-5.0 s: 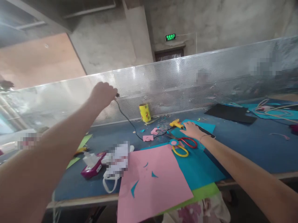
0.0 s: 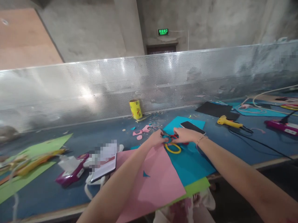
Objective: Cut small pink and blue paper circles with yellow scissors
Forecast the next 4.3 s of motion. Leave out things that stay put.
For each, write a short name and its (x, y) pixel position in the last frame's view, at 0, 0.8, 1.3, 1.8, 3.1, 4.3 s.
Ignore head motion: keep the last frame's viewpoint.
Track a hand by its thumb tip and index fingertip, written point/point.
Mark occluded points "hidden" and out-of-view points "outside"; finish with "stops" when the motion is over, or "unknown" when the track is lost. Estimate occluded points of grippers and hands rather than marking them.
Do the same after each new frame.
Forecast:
scissors with yellow and red handles: (173, 142) (173, 135) (175, 122) (175, 123) (175, 126) hidden
blue paper circle with pink center: hidden (153, 125) (156, 124) (156, 125) (160, 128) (157, 127)
right hand: (172, 144)/(177, 137) (171, 137)/(173, 131) (170, 126)/(172, 121) (169, 129)/(170, 123) (168, 130)/(170, 127) unknown

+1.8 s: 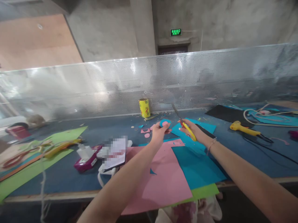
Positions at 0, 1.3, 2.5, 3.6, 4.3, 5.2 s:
scissors with yellow and red handles: (183, 124) (183, 128) hidden (186, 133) (185, 133) (186, 127)
blue paper circle with pink center: (165, 125) (169, 127) (165, 126) (165, 126) (165, 126) (172, 131)
left hand: (172, 123)/(167, 126) (175, 127)/(170, 128) (169, 126)/(167, 128) (169, 125)/(166, 128) (169, 125)/(166, 127) (177, 131)/(173, 134)

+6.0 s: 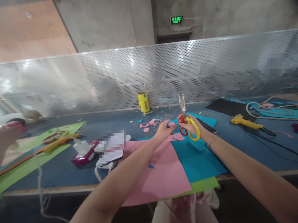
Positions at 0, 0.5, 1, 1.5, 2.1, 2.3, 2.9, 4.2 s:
scissors with yellow and red handles: (187, 121) (186, 121) (186, 120) (188, 120) (187, 121) (187, 120) (187, 120) (184, 127)
blue paper circle with pink center: (172, 125) (172, 125) (171, 124) (169, 122) (175, 126) (176, 126) (177, 126) (164, 114)
left hand: (177, 125)/(173, 128) (178, 125)/(173, 128) (176, 125)/(172, 128) (175, 124)/(170, 124) (180, 131)/(176, 131) (181, 131)/(175, 131) (177, 126)/(174, 128) (167, 116)/(164, 117)
right hand: (178, 124)/(178, 120) (178, 126)/(178, 120) (178, 125)/(179, 120) (185, 121)/(183, 118) (176, 124)/(179, 120) (178, 123)/(181, 120) (178, 125)/(180, 120) (175, 127)/(179, 128)

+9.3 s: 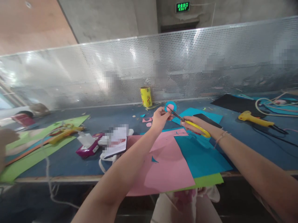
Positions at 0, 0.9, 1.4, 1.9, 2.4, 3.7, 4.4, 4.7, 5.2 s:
scissors with yellow and red handles: (188, 123) (191, 117) (193, 116) stops
blue paper circle with pink center: (170, 108) (171, 107) (178, 112) stops
left hand: (173, 110)/(168, 112) (173, 109)/(168, 112) (183, 115)/(176, 115) stops
right hand: (178, 125)/(183, 126) (180, 119)/(184, 117) (180, 118)/(182, 113) (180, 120)/(180, 114) (181, 120)/(180, 116) (182, 118)/(182, 112) stops

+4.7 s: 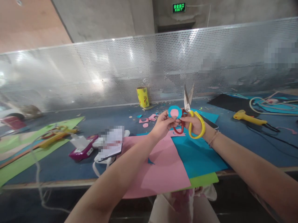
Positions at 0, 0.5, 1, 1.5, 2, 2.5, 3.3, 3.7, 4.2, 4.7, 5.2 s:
scissors with yellow and red handles: (189, 116) (189, 115) (190, 115) (189, 115) (189, 115) (190, 114) (185, 120) (183, 123) stops
blue paper circle with pink center: (175, 113) (175, 113) (171, 110) (169, 110) (170, 111) (175, 116) (164, 112) stops
left hand: (179, 117)/(175, 116) (178, 117)/(174, 116) (175, 115)/(171, 115) (174, 113)/(169, 113) (173, 114)/(166, 116) (177, 121)/(172, 119) (169, 111)/(163, 112) (166, 110)/(163, 111) (167, 108)/(162, 113) (168, 110)/(164, 111) (169, 111)/(164, 113)

